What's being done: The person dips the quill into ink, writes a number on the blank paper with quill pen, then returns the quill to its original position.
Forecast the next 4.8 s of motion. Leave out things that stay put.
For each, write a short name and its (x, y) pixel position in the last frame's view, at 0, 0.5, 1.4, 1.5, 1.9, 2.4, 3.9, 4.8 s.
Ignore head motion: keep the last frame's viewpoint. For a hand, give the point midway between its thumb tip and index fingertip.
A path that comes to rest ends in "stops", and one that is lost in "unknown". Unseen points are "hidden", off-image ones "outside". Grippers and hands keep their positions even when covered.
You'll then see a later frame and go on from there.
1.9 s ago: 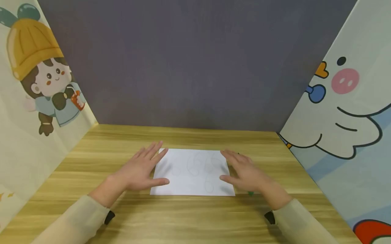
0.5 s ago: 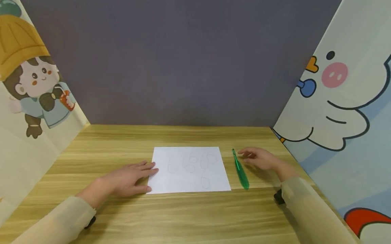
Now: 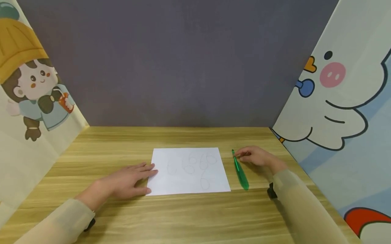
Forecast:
green feather quill pen: (240, 171) (237, 171) (230, 169) (229, 168) (226, 162) (225, 157) (245, 140) (262, 145)
right hand: (239, 158) (238, 160) (240, 161) (240, 161) (242, 161) (243, 160) (245, 153) (243, 149)

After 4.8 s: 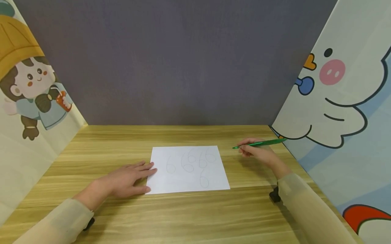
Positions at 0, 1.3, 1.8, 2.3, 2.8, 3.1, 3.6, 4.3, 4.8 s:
green feather quill pen: (261, 143) (237, 142) (226, 141) (210, 139) (202, 139) (200, 139) (198, 141) stops
right hand: (242, 147) (217, 147) (207, 145) (192, 143) (185, 142) (184, 142) (182, 145) stops

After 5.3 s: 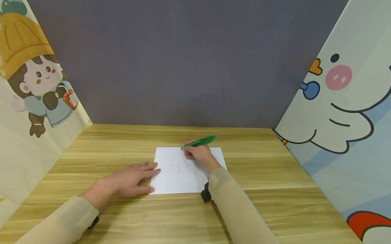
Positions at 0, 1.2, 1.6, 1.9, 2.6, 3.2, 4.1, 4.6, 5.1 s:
right hand: (185, 147) (185, 148) (184, 150) (183, 151) (182, 154) (182, 156) (185, 159) (187, 159) (190, 157)

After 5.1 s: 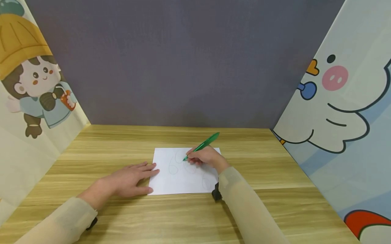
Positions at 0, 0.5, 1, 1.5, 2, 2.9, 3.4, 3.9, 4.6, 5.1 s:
green feather quill pen: (202, 146) (203, 144) (202, 144) (200, 144) (199, 145) (196, 145) (195, 146) (194, 146) (199, 142) (210, 141)
right hand: (188, 157) (188, 154) (188, 154) (186, 154) (185, 154) (182, 154) (180, 155) (180, 157) (183, 152) (193, 150)

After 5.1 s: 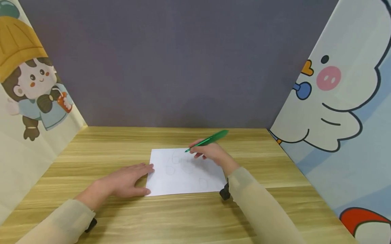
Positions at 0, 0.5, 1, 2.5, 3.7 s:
green feather quill pen: (208, 140) (228, 142) (249, 146) (235, 156) (242, 173)
right hand: (191, 149) (211, 148) (231, 148) (245, 144) (236, 158)

